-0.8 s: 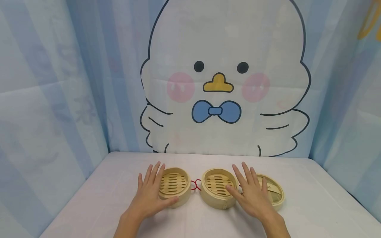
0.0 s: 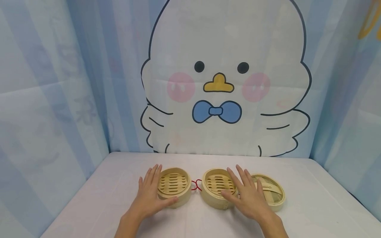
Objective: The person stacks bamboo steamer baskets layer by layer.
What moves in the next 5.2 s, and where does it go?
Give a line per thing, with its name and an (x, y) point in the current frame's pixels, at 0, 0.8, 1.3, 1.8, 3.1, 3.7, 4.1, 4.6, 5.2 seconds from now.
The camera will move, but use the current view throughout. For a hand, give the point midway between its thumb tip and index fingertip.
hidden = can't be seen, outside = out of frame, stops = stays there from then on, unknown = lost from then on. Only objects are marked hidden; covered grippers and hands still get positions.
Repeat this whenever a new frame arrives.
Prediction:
bamboo steamer basket with red handles: (220, 187) (220, 187) (220, 187) (220, 187) (219, 187) (219, 184) (220, 179) (215, 169) (199, 162)
right hand: (225, 178) (221, 187) (220, 188) (221, 189) (226, 198) (224, 191) (225, 187) (222, 178) (207, 173)

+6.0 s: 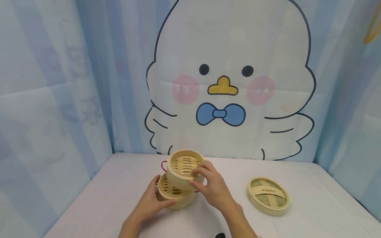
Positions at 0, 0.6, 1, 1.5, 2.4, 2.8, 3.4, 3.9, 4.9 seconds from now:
bamboo steamer basket with red handles: (186, 168) (177, 175) (176, 178) stops
left hand: (170, 185) (170, 186) (170, 186) (170, 185) (170, 184) (163, 183) (166, 178) (169, 176) (170, 176)
right hand: (192, 179) (183, 183) (181, 186) (179, 186) (180, 184) (183, 182) (199, 181) (219, 176) (255, 177)

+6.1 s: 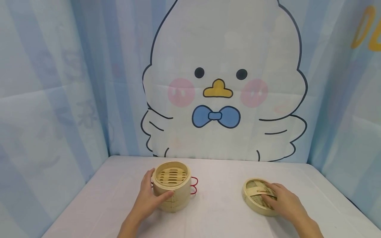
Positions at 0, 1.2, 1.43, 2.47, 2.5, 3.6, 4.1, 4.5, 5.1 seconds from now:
woven bamboo steamer lid: (263, 196) (263, 196) (263, 196) (263, 195) (263, 194) (247, 178) (234, 172) (224, 167) (206, 164)
right hand: (263, 189) (259, 190) (260, 191) (260, 190) (260, 190) (247, 174) (236, 167) (226, 162) (209, 159)

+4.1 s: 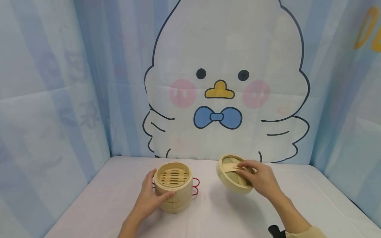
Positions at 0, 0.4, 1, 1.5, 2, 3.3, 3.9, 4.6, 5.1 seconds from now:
woven bamboo steamer lid: (236, 173) (226, 168) (209, 165) (195, 164) (181, 167) (173, 170) stops
right hand: (238, 168) (228, 163) (211, 160) (197, 160) (183, 162) (173, 165) stops

